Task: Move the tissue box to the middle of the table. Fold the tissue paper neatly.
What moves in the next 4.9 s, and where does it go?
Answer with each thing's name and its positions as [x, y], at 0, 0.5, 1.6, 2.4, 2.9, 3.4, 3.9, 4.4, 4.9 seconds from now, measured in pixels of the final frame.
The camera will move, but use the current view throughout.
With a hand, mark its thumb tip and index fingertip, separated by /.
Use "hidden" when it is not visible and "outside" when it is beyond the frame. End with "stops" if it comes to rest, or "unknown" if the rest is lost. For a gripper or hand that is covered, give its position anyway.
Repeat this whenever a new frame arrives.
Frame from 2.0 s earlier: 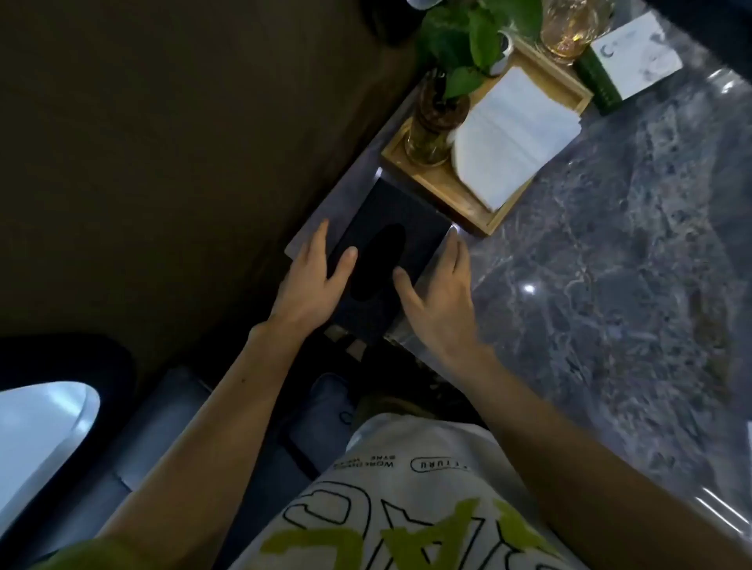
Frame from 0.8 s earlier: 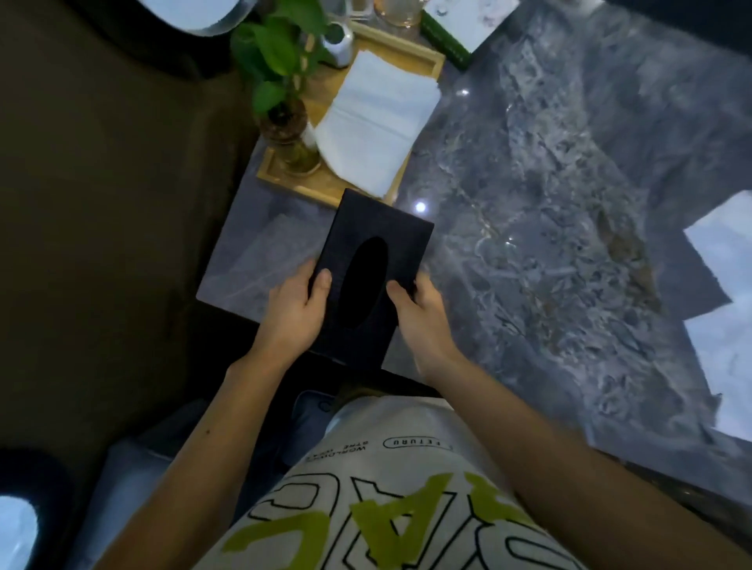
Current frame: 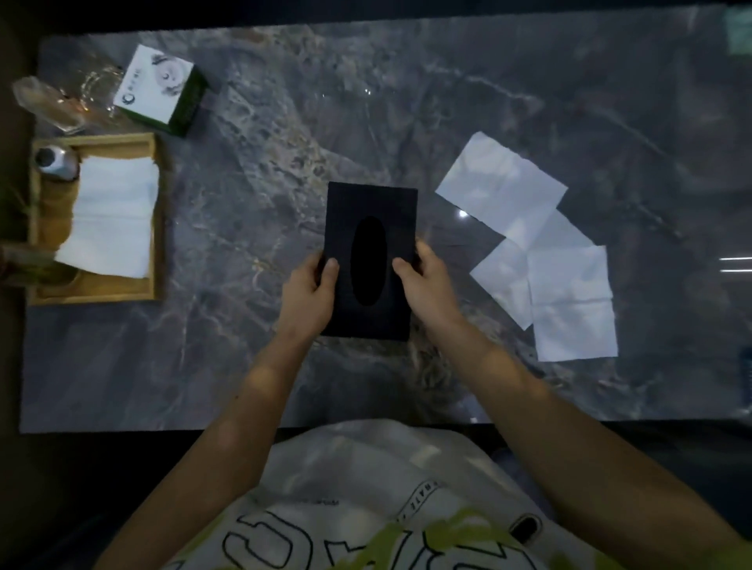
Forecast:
white tissue sheet: [501, 188] [501, 188] [489, 190] [481, 209] [484, 216] [490, 219] [467, 252] [401, 293] [374, 295]
left hand: [332, 258]/[339, 261] [340, 271]/[347, 270] [485, 207]/[456, 205] [493, 211]/[487, 214] [491, 211]/[486, 214] [494, 215]/[485, 206] [451, 246]/[447, 235] [351, 293]/[351, 280] [311, 311]/[310, 302]
right hand: [397, 259]/[397, 236] [401, 267]/[403, 239] [533, 173]/[537, 152] [510, 177]/[516, 163] [526, 182]/[522, 182] [533, 195]/[526, 194] [515, 236]/[503, 219] [430, 278]/[422, 262] [403, 296]/[392, 275]

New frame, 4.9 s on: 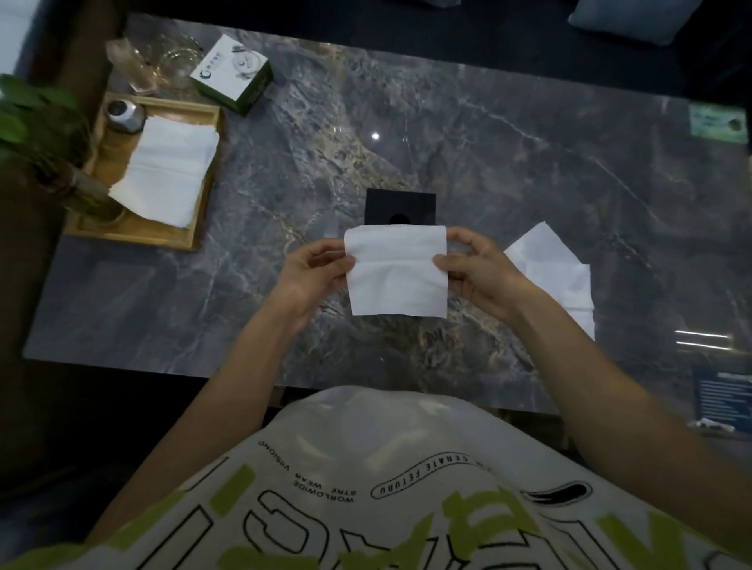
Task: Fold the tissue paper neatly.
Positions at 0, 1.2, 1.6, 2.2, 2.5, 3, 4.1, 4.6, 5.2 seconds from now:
white tissue sheet: [397, 270] [413, 245] [413, 254] [410, 261] [401, 254] [377, 263] [306, 270] [304, 273] [298, 272]
left hand: [353, 262]/[355, 252] [353, 238]/[376, 240] [353, 227]/[375, 214] [399, 249]/[402, 245] [390, 238]/[388, 239] [352, 251]/[348, 251] [275, 277]/[280, 265] [278, 283]/[278, 267] [389, 236]/[381, 217]
right hand: [434, 260]/[429, 240] [471, 239]/[452, 239] [473, 232]/[447, 235] [436, 235]/[426, 203] [415, 251]/[417, 229] [385, 260]/[383, 239] [319, 269]/[322, 248] [324, 270]/[325, 253] [443, 238]/[449, 220]

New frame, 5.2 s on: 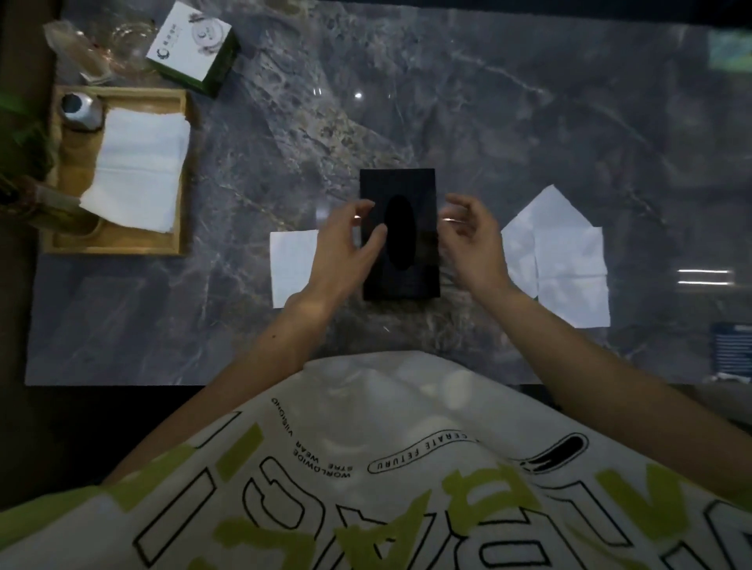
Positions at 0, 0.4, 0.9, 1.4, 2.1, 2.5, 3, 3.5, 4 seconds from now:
white tissue sheet: [572, 275] [572, 275] [573, 274] [571, 286] [590, 260] [553, 274] [440, 260] [370, 251] [317, 249]
left hand: [391, 226]/[380, 205] [538, 248]/[526, 223] [557, 273]/[539, 250] [555, 272]/[538, 258] [574, 258]/[542, 245] [518, 267]/[520, 260] [400, 254]/[404, 244] [321, 257]/[327, 248] [246, 209]/[291, 230]
right hand: [449, 222]/[455, 201] [569, 239]/[578, 217] [597, 272]/[605, 248] [599, 279]/[601, 269] [609, 253]/[590, 243] [585, 237]/[565, 235] [466, 255]/[459, 225] [405, 242]/[390, 220] [365, 227]/[341, 235]

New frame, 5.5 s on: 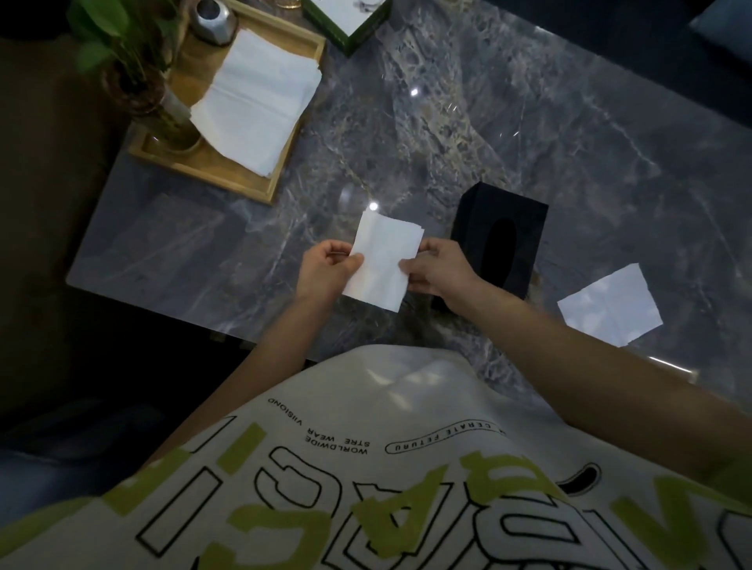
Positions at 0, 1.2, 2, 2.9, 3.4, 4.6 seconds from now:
white tissue sheet: [611, 307] [611, 307] [611, 307] [611, 307] [618, 312] [610, 326]
left hand: [358, 255]/[354, 254] [362, 253]/[354, 248] [452, 235]/[445, 218] [620, 327]/[617, 283] [606, 320]/[625, 295] [605, 321]/[596, 313]
right hand: [399, 266]/[405, 256] [405, 260]/[413, 251] [500, 240]/[510, 211] [640, 323]/[654, 288] [613, 344]/[630, 311] [629, 335]/[618, 325]

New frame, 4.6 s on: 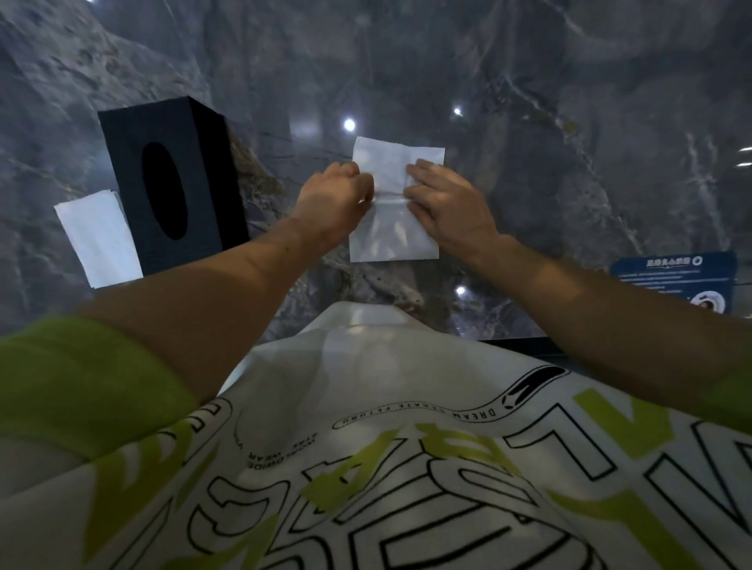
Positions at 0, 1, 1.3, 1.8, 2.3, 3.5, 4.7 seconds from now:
white tissue sheet: [396, 200] [350, 213] [281, 213] [107, 221] [81, 266] [94, 243] [98, 239]
left hand: [368, 201]/[362, 193] [315, 196]/[319, 194] [227, 187]/[224, 168] [51, 223]/[70, 210] [30, 268]/[38, 252] [60, 253]/[71, 249] [68, 245]/[65, 244]
right hand: [414, 203]/[412, 192] [380, 202]/[379, 200] [304, 194]/[308, 196] [109, 226]/[120, 193] [89, 247]/[80, 235] [116, 240]/[102, 237] [112, 228]/[118, 219]

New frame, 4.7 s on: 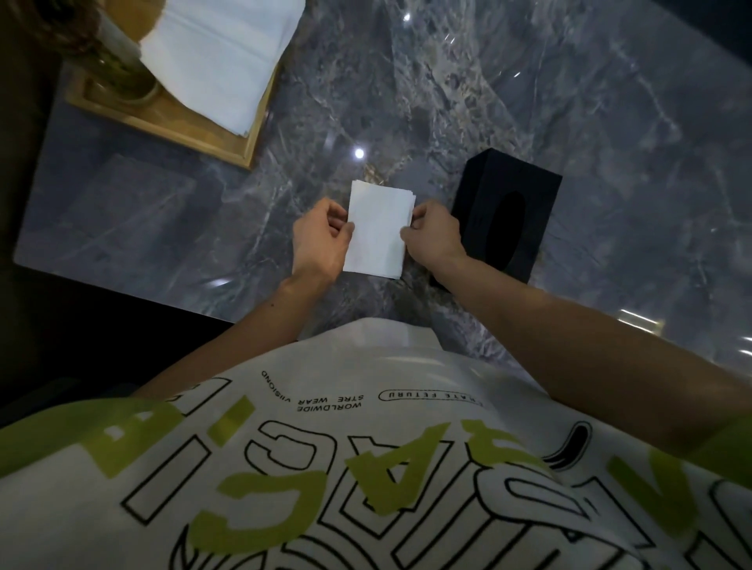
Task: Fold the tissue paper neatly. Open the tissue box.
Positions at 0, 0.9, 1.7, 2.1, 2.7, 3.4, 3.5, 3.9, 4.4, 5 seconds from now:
black tissue box: [505, 220] [502, 227] [534, 240] [554, 262] [552, 269] [580, 260] [577, 256] [570, 256] [566, 256] [564, 263]
left hand: [350, 222]/[343, 218] [450, 265]/[454, 242] [525, 255]/[478, 232] [583, 297]/[532, 247] [582, 316]/[539, 222] [581, 257]/[573, 229] [577, 246]/[577, 224] [575, 251]/[566, 249] [569, 264]/[557, 240] [533, 263]/[525, 228]
right hand: [410, 229]/[410, 221] [467, 226]/[496, 216] [567, 222]/[553, 227] [593, 256]/[559, 257] [604, 250]/[591, 242] [625, 241]/[607, 229] [626, 241]/[605, 231] [626, 240]/[604, 230] [600, 249]/[599, 223] [670, 255]/[615, 248]

